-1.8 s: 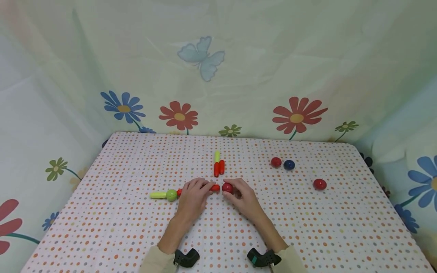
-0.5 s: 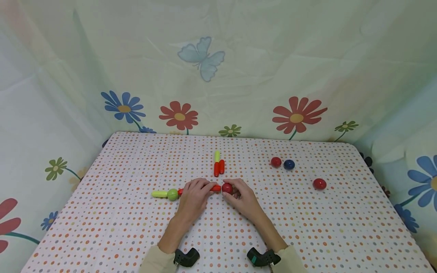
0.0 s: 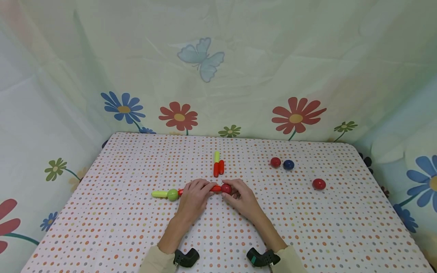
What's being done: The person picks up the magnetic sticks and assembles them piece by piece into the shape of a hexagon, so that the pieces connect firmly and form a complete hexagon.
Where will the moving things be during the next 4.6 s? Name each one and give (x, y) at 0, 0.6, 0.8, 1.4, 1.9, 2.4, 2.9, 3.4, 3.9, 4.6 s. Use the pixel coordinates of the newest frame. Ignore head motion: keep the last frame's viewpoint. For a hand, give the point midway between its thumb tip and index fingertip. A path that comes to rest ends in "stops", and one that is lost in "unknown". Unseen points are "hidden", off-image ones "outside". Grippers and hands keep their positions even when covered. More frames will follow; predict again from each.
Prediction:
red and green magnetic stick-and-ball chain: (180, 193) (177, 194) (174, 195) (172, 197) (168, 197) stops
red magnetic ball: (227, 188) (221, 188) (218, 185) (213, 185) (208, 184) stops
left hand: (224, 189) (219, 186) (221, 185) (217, 185) (214, 183) (217, 182) stops
right hand: (231, 188) (234, 186) (234, 186) (234, 185) (234, 185) (234, 185) (230, 168) (229, 170) (237, 168) (227, 173)

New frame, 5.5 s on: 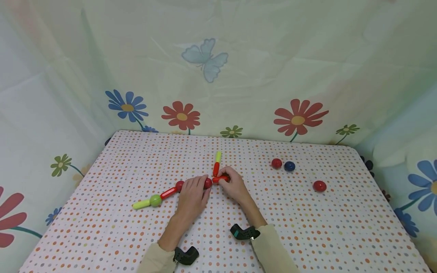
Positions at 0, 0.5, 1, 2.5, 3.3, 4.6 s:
red and green magnetic stick-and-ball chain: (168, 193) (168, 193) (188, 185) (169, 193) (181, 200) (191, 203)
left hand: (219, 182) (219, 182) (197, 180) (174, 207) (191, 213) (213, 226)
right hand: (229, 178) (225, 180) (221, 181) (221, 178) (220, 178) (218, 180)

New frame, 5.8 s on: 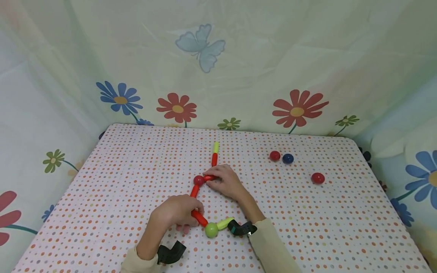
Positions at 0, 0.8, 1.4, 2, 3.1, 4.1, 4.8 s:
red and green magnetic stick-and-ball chain: (200, 218) (191, 193) (193, 217) stops
red magnetic ball: (274, 156) (274, 156) (274, 156) (274, 156) (272, 156) (268, 158) (232, 168)
left hand: (208, 224) (219, 225) (220, 177) (219, 179) (220, 176) stops
right hand: (215, 179) (217, 177) (233, 162) (250, 158) (279, 153) (274, 156) (236, 167)

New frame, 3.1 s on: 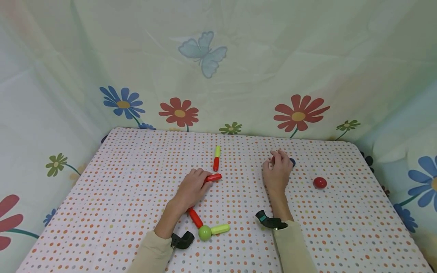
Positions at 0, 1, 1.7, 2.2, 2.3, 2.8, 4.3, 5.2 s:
red magnetic stick: (214, 177) (213, 177) (214, 177) (214, 178) (214, 178) (214, 178) (206, 179) (201, 180)
red magnetic ball: (273, 160) (269, 162) (233, 172) (227, 175) (228, 175) (227, 175) (215, 177) (211, 177)
right hand: (280, 157) (276, 160) (237, 171) (231, 175) (231, 175) (231, 174) (231, 170) (229, 173)

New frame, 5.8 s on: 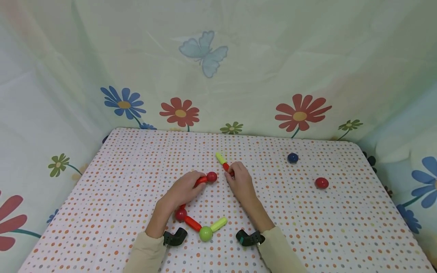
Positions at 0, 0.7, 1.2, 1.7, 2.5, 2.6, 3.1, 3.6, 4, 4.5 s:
red magnetic stick: (227, 168) (231, 170) (234, 171) (232, 173) (227, 179) (226, 179) (226, 179) (225, 180) stops
lime green magnetic stick: (221, 158) (222, 160) (223, 165) (219, 168) stops
right hand: (236, 173) (238, 167) (242, 169) (239, 171) (226, 177) stops

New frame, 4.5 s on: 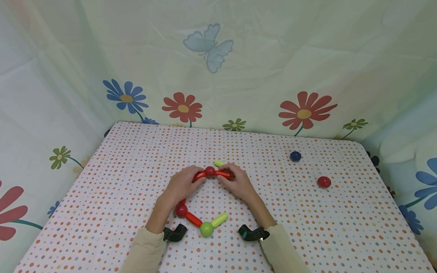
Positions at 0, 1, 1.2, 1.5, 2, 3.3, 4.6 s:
dark blue magnetic ball: (295, 156) (295, 156) (295, 156) (295, 156) (295, 156) (295, 156) (267, 159)
right hand: (228, 173) (233, 169) (237, 167) (244, 163) (259, 158) (295, 149) (271, 156)

